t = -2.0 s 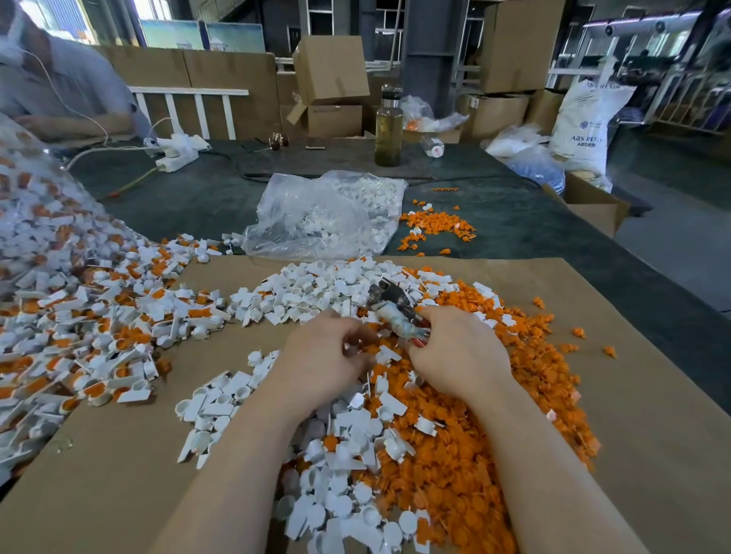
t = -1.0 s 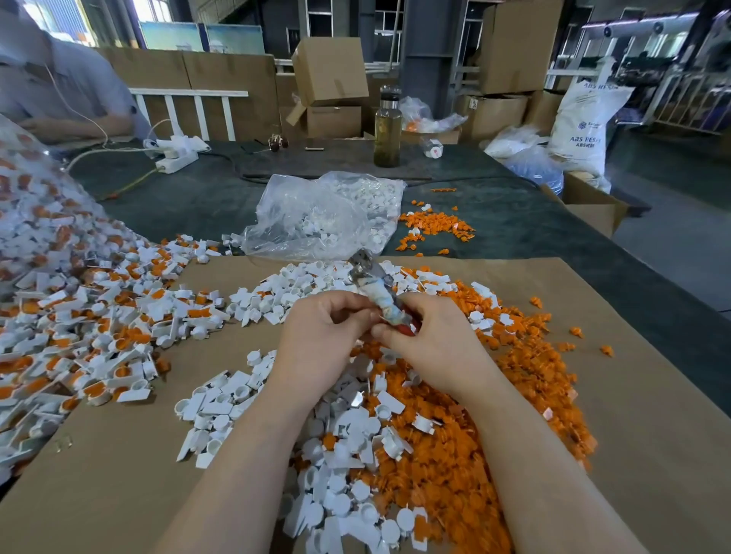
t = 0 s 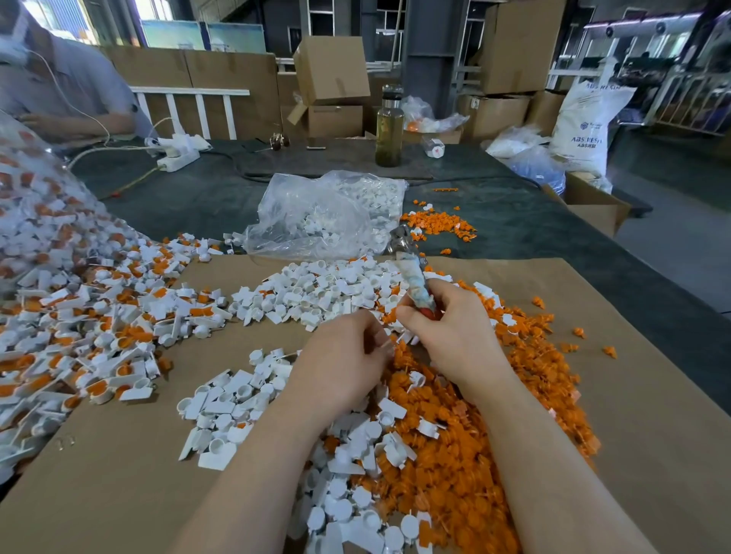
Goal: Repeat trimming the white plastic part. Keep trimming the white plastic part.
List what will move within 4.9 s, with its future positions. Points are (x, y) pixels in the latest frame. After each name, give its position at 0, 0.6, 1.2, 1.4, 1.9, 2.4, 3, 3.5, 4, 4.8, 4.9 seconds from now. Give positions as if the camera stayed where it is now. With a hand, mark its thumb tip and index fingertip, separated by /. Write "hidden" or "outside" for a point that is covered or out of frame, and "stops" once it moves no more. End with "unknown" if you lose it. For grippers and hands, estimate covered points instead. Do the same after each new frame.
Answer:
pliers with taped red handles: (413, 278) (420, 268) (413, 274) (413, 273) (402, 272) (406, 292) (391, 309) (411, 298) (402, 327) (402, 310) (406, 305)
small white plastic part: hidden (375, 301) (377, 292) (375, 292) (374, 291) (350, 282) (339, 278) (257, 280) hidden hidden hidden
small orange plastic insert: hidden (391, 295) (388, 290) (386, 288) (384, 290) (364, 280) (350, 276) (250, 274) hidden hidden hidden
left hand: (392, 342)/(384, 345) (387, 306)/(378, 303) (387, 299)/(380, 297) (384, 299)/(380, 298) (381, 295)/(375, 297) (359, 282)/(355, 283) (343, 280)/(345, 283) (254, 281)/(264, 275) (155, 310)/(163, 296) (346, 345)/(356, 336) (338, 346)/(350, 343)
right hand: (398, 304)/(401, 307) (397, 289)/(403, 293) (391, 290)/(404, 289) (390, 290)/(401, 288) (387, 293)/(394, 293) (394, 336)/(392, 324) (395, 346)/(382, 344) (402, 319)/(411, 328) (405, 347)/(416, 350) (396, 325)/(417, 327) (397, 317)/(414, 321)

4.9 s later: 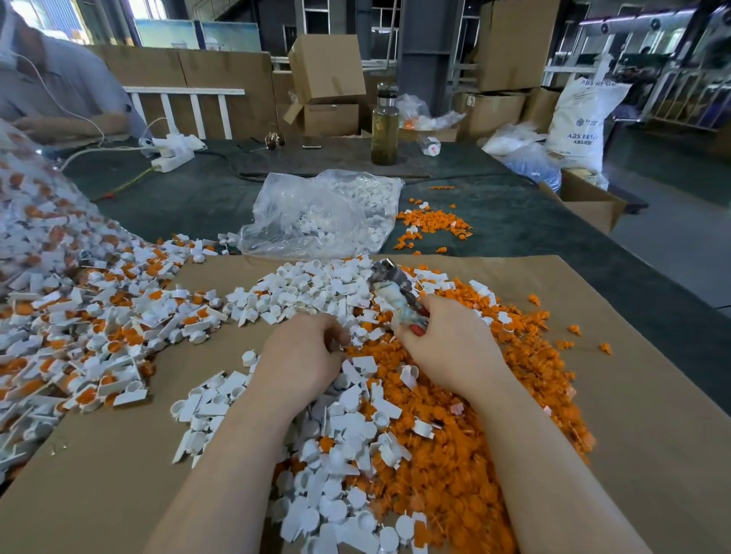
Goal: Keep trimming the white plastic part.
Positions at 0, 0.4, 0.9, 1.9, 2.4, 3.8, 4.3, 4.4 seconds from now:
pliers with taped red handles: (401, 304) (407, 278) (409, 265) (406, 269) (406, 270) (394, 310) stops
small white plastic part: hidden hidden (374, 307) (368, 293) (371, 289) (337, 276) stops
small orange plastic insert: hidden hidden hidden (381, 291) (383, 286) (351, 276) stops
left hand: (334, 346)/(345, 343) (348, 339)/(334, 336) (387, 319)/(385, 309) (375, 300)/(371, 297) (374, 298)/(373, 295) (347, 279)/(345, 278) stops
right hand: (392, 316)/(409, 320) (389, 303)/(400, 310) (382, 295)/(390, 289) (387, 288)/(396, 287) (383, 289)/(396, 288) (399, 347)/(387, 344) (388, 349)/(380, 344) (385, 349)/(381, 342)

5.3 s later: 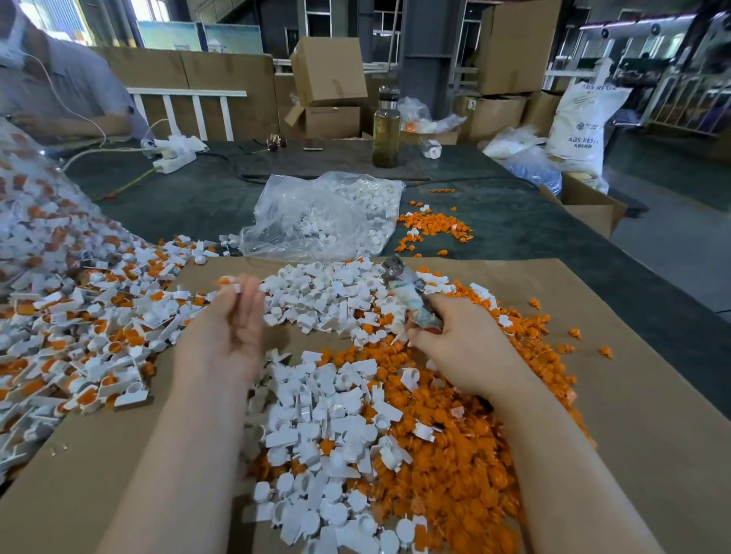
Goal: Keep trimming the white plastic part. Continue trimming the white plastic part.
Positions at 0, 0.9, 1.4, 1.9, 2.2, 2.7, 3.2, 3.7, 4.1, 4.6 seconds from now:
pliers with taped red handles: (412, 298) (388, 331) (395, 314) (408, 285) (415, 278) (418, 269) (420, 270) (420, 270) (406, 272) (405, 275)
small white plastic part: hidden hidden hidden hidden (355, 309) (368, 296) (375, 293) (376, 291) (371, 291) (368, 293)
left hand: (235, 286)/(241, 283) (330, 314)/(347, 299) (340, 316)/(339, 316) (363, 301)/(355, 303) (355, 294)/(351, 299) (373, 305)/(357, 291) (389, 302)/(378, 294) (387, 297)/(380, 291) (381, 294)/(374, 293) (376, 291)/(370, 295)
right hand: (404, 322)/(412, 328) (391, 348)/(400, 337) (386, 331)/(404, 325) (395, 308)/(402, 313) (397, 299)/(404, 304) (391, 290)/(394, 287) (389, 287)/(396, 282) (389, 287)/(397, 288) (384, 295)/(390, 289) (384, 296)/(390, 286)

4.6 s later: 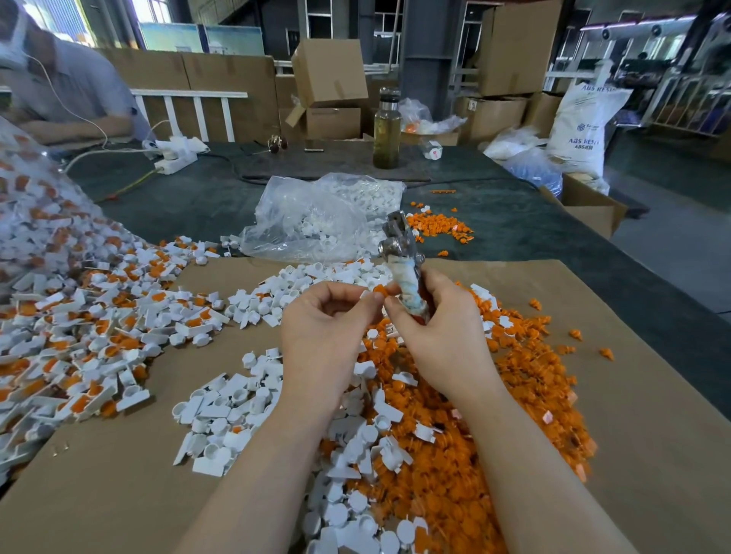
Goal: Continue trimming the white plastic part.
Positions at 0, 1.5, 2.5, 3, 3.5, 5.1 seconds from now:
pliers with taped red handles: (405, 276) (405, 311) (396, 302) (404, 282) (416, 276) (515, 283)
small white plastic part: (368, 294) (347, 287) (353, 288) (377, 310) hidden hidden
small orange plastic insert: (380, 291) (359, 284) (361, 279) hidden hidden hidden
left hand: (376, 292)/(370, 296) (357, 286)/(353, 287) (360, 293)/(356, 290) (381, 311)/(378, 315) (380, 297)/(385, 286) (352, 283)/(355, 326)
right hand: (384, 297)/(390, 287) (390, 349)/(387, 335) (381, 332)/(392, 335) (381, 304)/(394, 295) (393, 298)/(399, 298) (514, 304)/(529, 303)

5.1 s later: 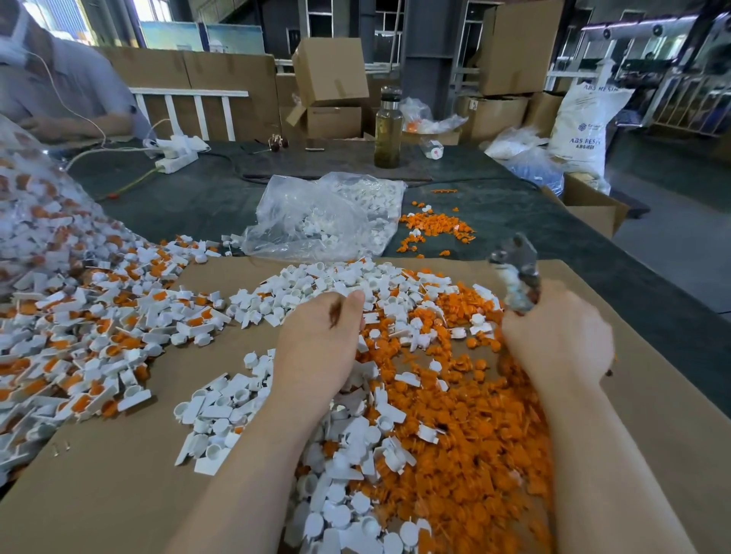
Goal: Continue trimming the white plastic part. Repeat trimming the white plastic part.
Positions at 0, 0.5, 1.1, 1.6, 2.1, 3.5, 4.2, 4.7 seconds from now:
pliers with taped red handles: (517, 283) (466, 287) (376, 306) (453, 303) (407, 310) (405, 259) (404, 259) (387, 259)
small orange plastic insert: hidden hidden hidden hidden hidden (381, 307) (386, 293) (372, 291)
left hand: (354, 283)/(357, 326) (381, 282)/(375, 298) (356, 266)/(365, 298) (363, 346)/(363, 324) (367, 339)/(363, 331) (375, 309)/(365, 302) (384, 303)/(379, 301) (367, 292)/(363, 297)
right hand: (517, 304)/(532, 303) (464, 305)/(471, 294) (399, 333)/(390, 298) (474, 340)/(491, 321) (416, 333)/(427, 339) (388, 301)/(387, 298) (387, 290)/(396, 294) (384, 305)/(384, 312)

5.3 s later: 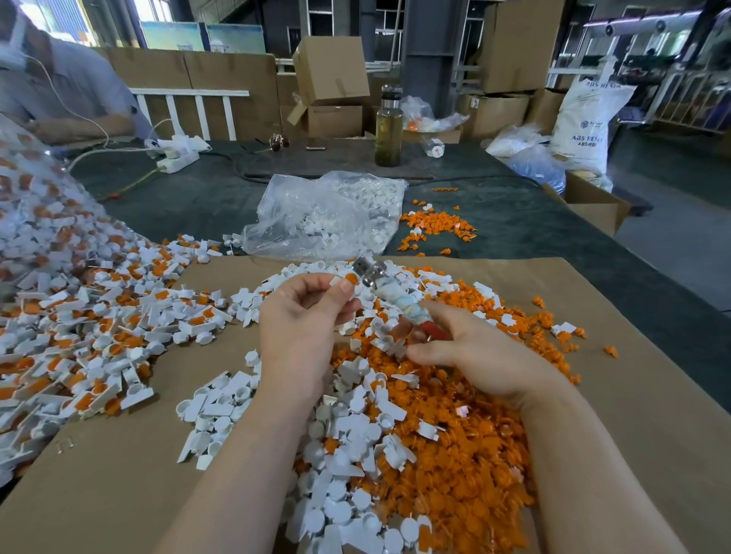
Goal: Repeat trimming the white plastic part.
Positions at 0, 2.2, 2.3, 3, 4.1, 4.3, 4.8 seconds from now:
pliers with taped red handles: (401, 299) (438, 302) (427, 300) (458, 282) (414, 262) (418, 258) (427, 267)
left hand: (347, 283)/(345, 284) (255, 289)/(259, 278) (269, 289)/(272, 280) (315, 317)/(275, 318) (389, 316)/(394, 293) (383, 310)/(392, 292) (393, 335)/(398, 318)
right hand: (401, 348)/(402, 325) (456, 344)/(478, 330) (441, 344)/(453, 334) (476, 325)/(486, 307) (404, 310)/(400, 305) (402, 309)/(397, 302) (400, 316)/(398, 314)

